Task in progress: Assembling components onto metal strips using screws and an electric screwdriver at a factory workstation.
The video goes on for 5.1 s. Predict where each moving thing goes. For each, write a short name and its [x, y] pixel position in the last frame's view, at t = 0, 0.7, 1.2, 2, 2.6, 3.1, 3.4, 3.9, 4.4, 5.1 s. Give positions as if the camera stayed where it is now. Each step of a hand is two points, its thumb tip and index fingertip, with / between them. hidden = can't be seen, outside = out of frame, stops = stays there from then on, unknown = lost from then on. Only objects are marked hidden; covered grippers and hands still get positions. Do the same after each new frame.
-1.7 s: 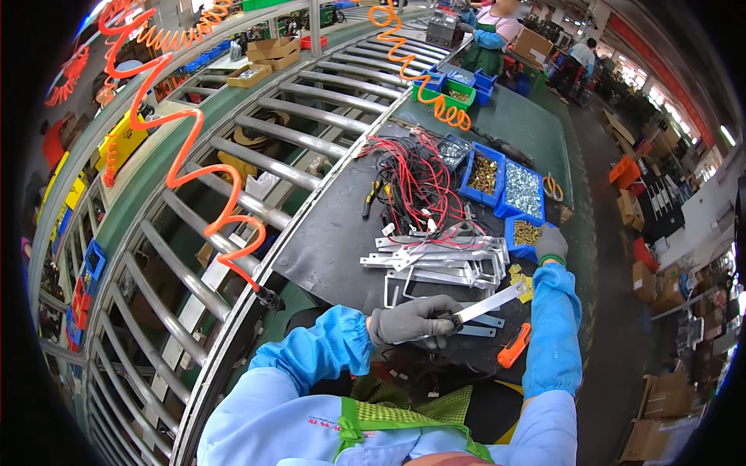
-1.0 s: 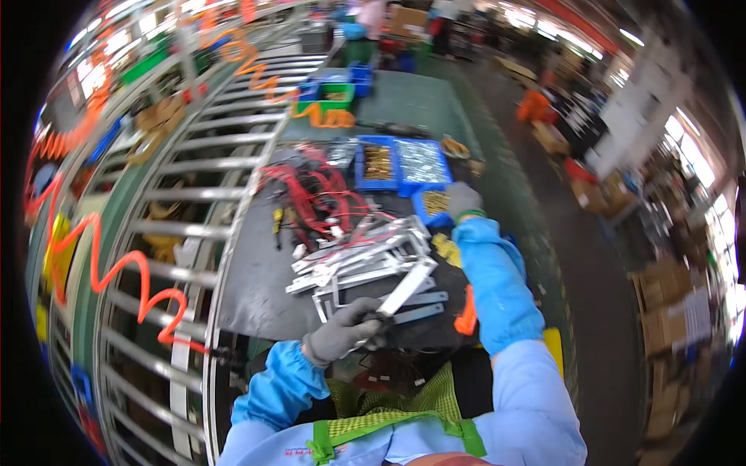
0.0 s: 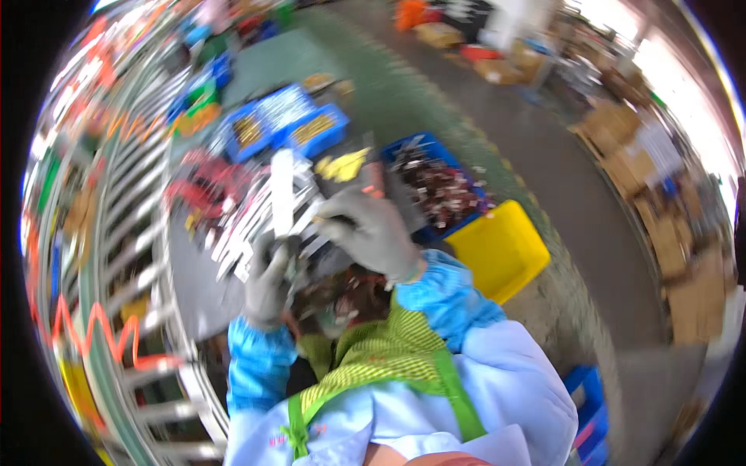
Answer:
orange electric screwdriver: [372, 186] [372, 186] [372, 186] [411, 165] [322, 309] [324, 337] [328, 323] [372, 300] [375, 218] [337, 235]
bent metal strip with wired black component: [283, 219] [290, 233] [297, 247] [258, 259] [280, 238] [287, 239] [298, 243] [317, 242] [313, 229] [306, 235]
small brass screw: [317, 218] [295, 256] hidden hidden [296, 248] [302, 249] [311, 253] hidden hidden hidden
left hand: [283, 246]/[285, 232] [305, 263]/[288, 241] [307, 274]/[308, 252] [275, 271]/[278, 258] [296, 254]/[296, 239] [303, 257]/[303, 244] [314, 260]/[311, 248] [324, 254]/[313, 235] [314, 242]/[303, 215] [313, 250]/[293, 216]
right hand: [321, 227]/[321, 217] [297, 270]/[304, 254] [300, 279]/[300, 242] [400, 162]/[397, 142] [412, 341]/[384, 207] [374, 377]/[334, 283] [368, 367]/[314, 292] [425, 321]/[347, 300] [391, 196]/[373, 201] [275, 174]/[258, 158]

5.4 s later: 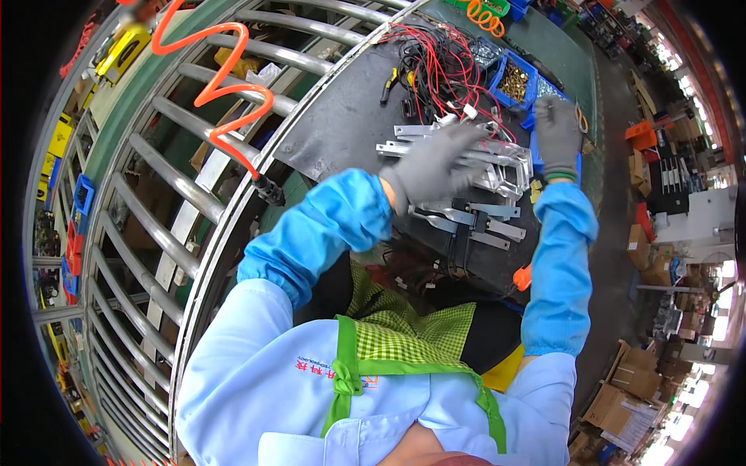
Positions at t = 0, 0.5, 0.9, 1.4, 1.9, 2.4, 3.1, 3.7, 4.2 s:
black component with cable and white connector: hidden [576, 88] hidden hidden hidden [717, 197] [493, 276] [411, 234] [435, 195]
left hand: [479, 173]/[484, 131] [542, 113]/[548, 68] [501, 103]/[504, 94] [470, 122]/[474, 112] [466, 73]/[465, 70] [493, 128]/[493, 88] [440, 309]/[463, 273] [392, 264]/[420, 221] [410, 186]/[427, 170]
right hand: [542, 103]/[546, 99] [610, 91]/[618, 84] [552, 124]/[559, 118] [564, 101]/[571, 106] [594, 123]/[599, 128] [729, 239]/[731, 225] [576, 357]/[590, 313] [500, 152]/[494, 139] [567, 155]/[563, 143]

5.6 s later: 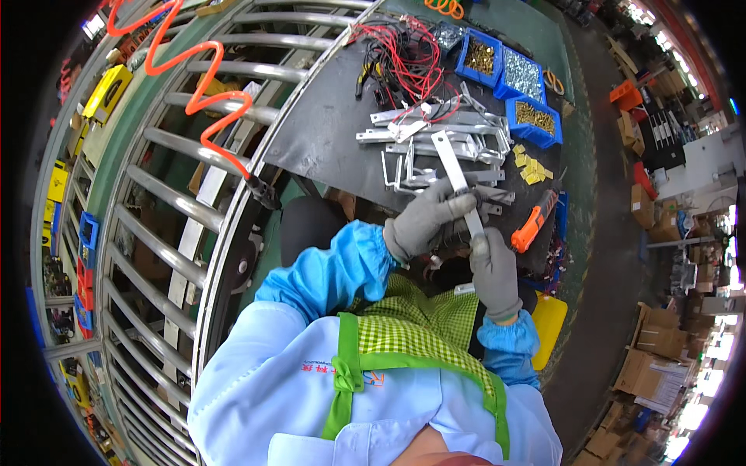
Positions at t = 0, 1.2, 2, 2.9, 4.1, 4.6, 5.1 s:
bent silver metal strip: [462, 192] [444, 186] [462, 197] [470, 213] [466, 206] [448, 164] [483, 185]
black component with cable and white connector: hidden [443, 211] [450, 223] [438, 228] [447, 215] [437, 180] [451, 207]
small yellow pad: hidden [524, 159] [464, 204] [448, 225] hidden hidden hidden
left hand: [472, 200]/[480, 187] [438, 201]/[444, 186] [444, 228]/[457, 197] [437, 241]/[451, 219] [448, 222]/[456, 212] [439, 183]/[444, 173] [455, 223]/[456, 188]
right hand: [476, 236]/[477, 243] [529, 158]/[531, 148] [472, 209]/[477, 199] [458, 231]/[451, 216] [538, 114]/[540, 113] [498, 168]/[496, 154] [445, 217]/[460, 189]

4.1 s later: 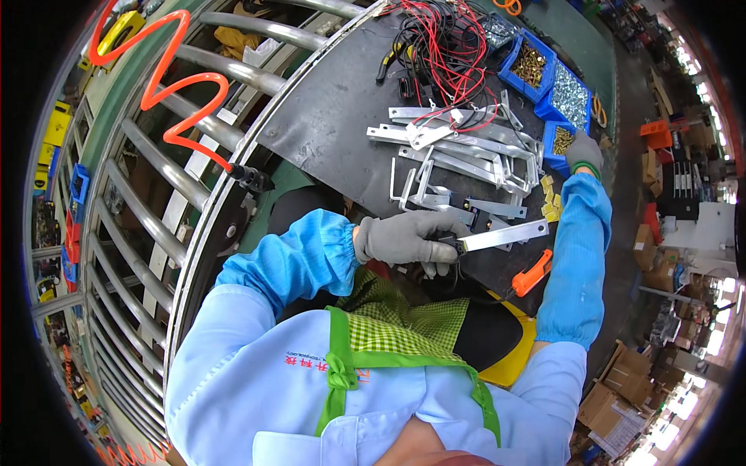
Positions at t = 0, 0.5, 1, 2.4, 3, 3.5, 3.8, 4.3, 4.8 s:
orange electric screwdriver: [534, 273] [534, 273] [534, 273] outside [529, 465] [540, 459] [543, 443] [534, 290] [542, 267]
bent silver metal strip: [477, 242] [469, 193] [503, 236] [503, 255] [501, 257] [503, 263] [502, 264] [506, 234] [504, 212]
black component with cable and white connector: [453, 247] [452, 209] [461, 252] [473, 259] [471, 261] [475, 267] [478, 267] [467, 243] [480, 210]
small brass screw: hidden hidden [469, 253] [487, 266] [483, 269] [486, 273] hidden hidden hidden
left hand: [453, 258]/[464, 244] [453, 217]/[461, 200] [460, 271]/[472, 230] [480, 277]/[487, 259] [477, 275]/[485, 256] [482, 284]/[492, 259] [483, 286]/[488, 261] [492, 228]/[505, 198] [481, 220]/[467, 197]
right hand: [576, 143]/[578, 142] [527, 219]/[528, 198] [451, 266]/[476, 236] outside outside outside/[595, 442] [510, 459]/[591, 405] [543, 289]/[539, 265] [472, 315]/[486, 281]

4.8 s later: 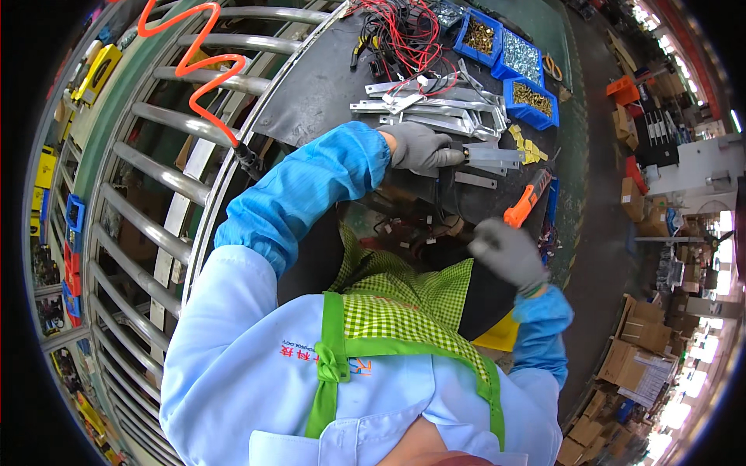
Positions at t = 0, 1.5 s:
bent silver metal strip: [480, 154] [452, 145]
black component with cable and white connector: [459, 156] [488, 173]
bunch of metal strips with attached cables: [469, 171] [479, 151]
left hand: [461, 161]/[446, 150] [415, 78]/[436, 84]
right hand: [474, 254]/[480, 223] [621, 146]/[575, 125]

